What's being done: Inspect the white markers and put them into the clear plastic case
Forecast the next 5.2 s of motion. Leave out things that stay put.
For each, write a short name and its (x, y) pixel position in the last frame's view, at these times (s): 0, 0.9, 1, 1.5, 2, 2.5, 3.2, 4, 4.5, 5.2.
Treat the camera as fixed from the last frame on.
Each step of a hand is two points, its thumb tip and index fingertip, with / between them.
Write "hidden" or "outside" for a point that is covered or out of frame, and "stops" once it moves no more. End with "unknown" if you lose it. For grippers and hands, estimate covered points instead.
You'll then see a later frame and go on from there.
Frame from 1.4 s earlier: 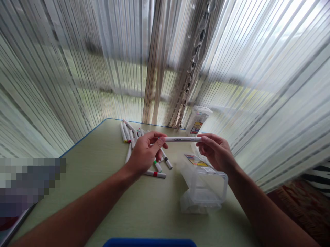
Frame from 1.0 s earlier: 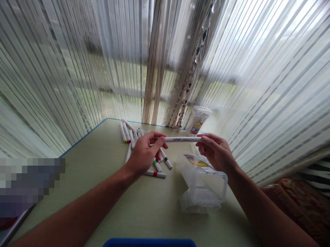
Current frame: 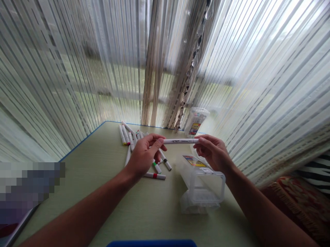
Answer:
white marker with teal ends: (179, 141) (187, 142) (189, 147) (186, 148) (180, 140) (176, 142) (181, 141) (176, 147) (180, 149) (183, 147)
left hand: (166, 140)/(166, 141) (167, 138)/(168, 142) (170, 141)/(170, 143) (181, 158)/(177, 153) (168, 144)/(166, 142) (162, 141)/(161, 135) (168, 146)/(164, 143) (176, 156)/(169, 150) (178, 160)/(173, 152) (172, 151)/(167, 148)
right hand: (199, 139)/(196, 139) (207, 150)/(204, 142) (210, 153)/(206, 146) (200, 144)/(196, 142) (196, 142)/(196, 140) (187, 150)/(187, 147) (195, 140)/(191, 139) (189, 148)/(185, 143) (191, 147)/(189, 142) (194, 148)/(191, 146)

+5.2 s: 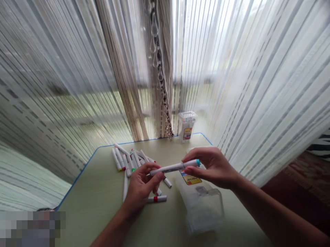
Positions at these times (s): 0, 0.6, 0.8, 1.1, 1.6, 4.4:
white marker with teal ends: (175, 167) (181, 175) (186, 179) (180, 183) (179, 178) (238, 234)
left hand: (165, 174)/(161, 170) (167, 185)/(164, 181) (167, 186)/(167, 180) (166, 183)/(167, 178) (167, 202)/(163, 186) (176, 191)/(173, 192)
right hand: (184, 171)/(182, 165) (199, 177)/(195, 170) (205, 185)/(200, 175) (192, 200)/(190, 191) (197, 175)/(193, 166) outside

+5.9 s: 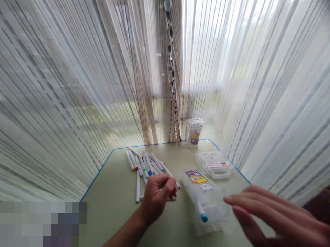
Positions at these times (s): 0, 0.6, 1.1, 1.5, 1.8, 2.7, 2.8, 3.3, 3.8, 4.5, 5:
white marker with yellow ends: (130, 161) (127, 160) (126, 160) (119, 155) (163, 149) (179, 167) (182, 169) (204, 155) (177, 172) (181, 170) (181, 171)
left hand: (176, 178)/(176, 195) (131, 156)/(132, 154) (128, 165)/(124, 164) (122, 159)/(118, 157) (157, 155)/(156, 151) (172, 168)/(173, 166) (176, 172)/(178, 168) (170, 169)/(172, 163) (169, 166)/(170, 162) (174, 169)/(174, 167) (177, 171)/(175, 168)
right hand: (235, 206)/(227, 204) (196, 155)/(197, 163) (196, 156)/(198, 165) (197, 156)/(199, 166) (200, 149)/(194, 148) (194, 159)/(191, 156) (195, 161)/(192, 157) (202, 140)/(193, 140) (189, 168)/(182, 161) (193, 165)/(190, 162) (193, 167)/(191, 163)

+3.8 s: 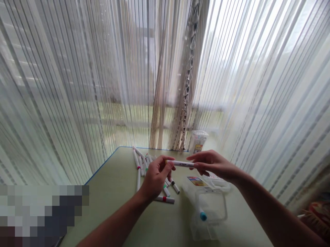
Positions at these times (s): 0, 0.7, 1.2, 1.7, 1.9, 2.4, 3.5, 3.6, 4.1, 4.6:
left hand: (175, 162)/(175, 161) (178, 167)/(178, 167) (180, 170)/(178, 168) (178, 167)/(177, 163) (178, 167)/(178, 164) (177, 165)/(177, 164) (179, 170)/(177, 167) (179, 169)/(177, 167) (175, 164)/(177, 168) (175, 168)/(177, 166)
right hand: (193, 167)/(185, 162) (196, 168)/(193, 166) (195, 169)/(194, 166) (196, 168)/(194, 163) (196, 167)/(194, 164) (199, 164)/(193, 164) (194, 172)/(193, 166) (194, 172)/(193, 167) (198, 165)/(193, 166) (196, 171)/(193, 166)

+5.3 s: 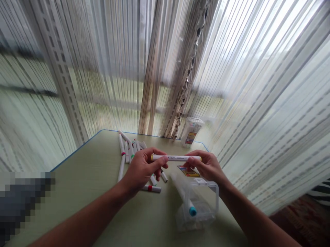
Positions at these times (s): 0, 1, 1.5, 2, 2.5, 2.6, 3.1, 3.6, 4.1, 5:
left hand: (170, 157)/(167, 158) (169, 159)/(167, 157) (169, 159)/(167, 156) (167, 154)/(168, 159) (168, 160)/(166, 154) (168, 160)/(167, 154) (166, 156)/(168, 157) (171, 161)/(167, 160) (169, 157)/(169, 157) (162, 150)/(168, 150)
right hand: (188, 158)/(185, 158) (188, 160)/(185, 157) (189, 162)/(186, 157) (190, 156)/(187, 159) (190, 163)/(187, 155) (190, 164)/(188, 155) (192, 158)/(188, 157) (187, 164)/(187, 160) (191, 157)/(187, 158) (197, 152)/(189, 151)

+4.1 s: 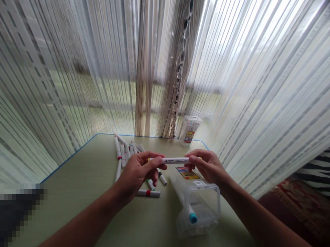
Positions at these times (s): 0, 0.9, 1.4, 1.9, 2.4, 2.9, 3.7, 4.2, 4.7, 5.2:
left hand: (166, 160)/(166, 159) (157, 153)/(165, 152) (158, 151)/(163, 151) (168, 166)/(165, 163) (160, 153)/(163, 153) (166, 162)/(163, 161) (159, 151)/(163, 151) (168, 164)/(165, 160) (166, 161)/(165, 158) (165, 160)/(164, 158)
right hand: (189, 158)/(185, 160) (195, 152)/(187, 152) (195, 153)/(187, 150) (188, 161)/(187, 157) (195, 151)/(186, 149) (190, 156)/(186, 155) (196, 149)/(187, 147) (188, 160)/(186, 154) stops

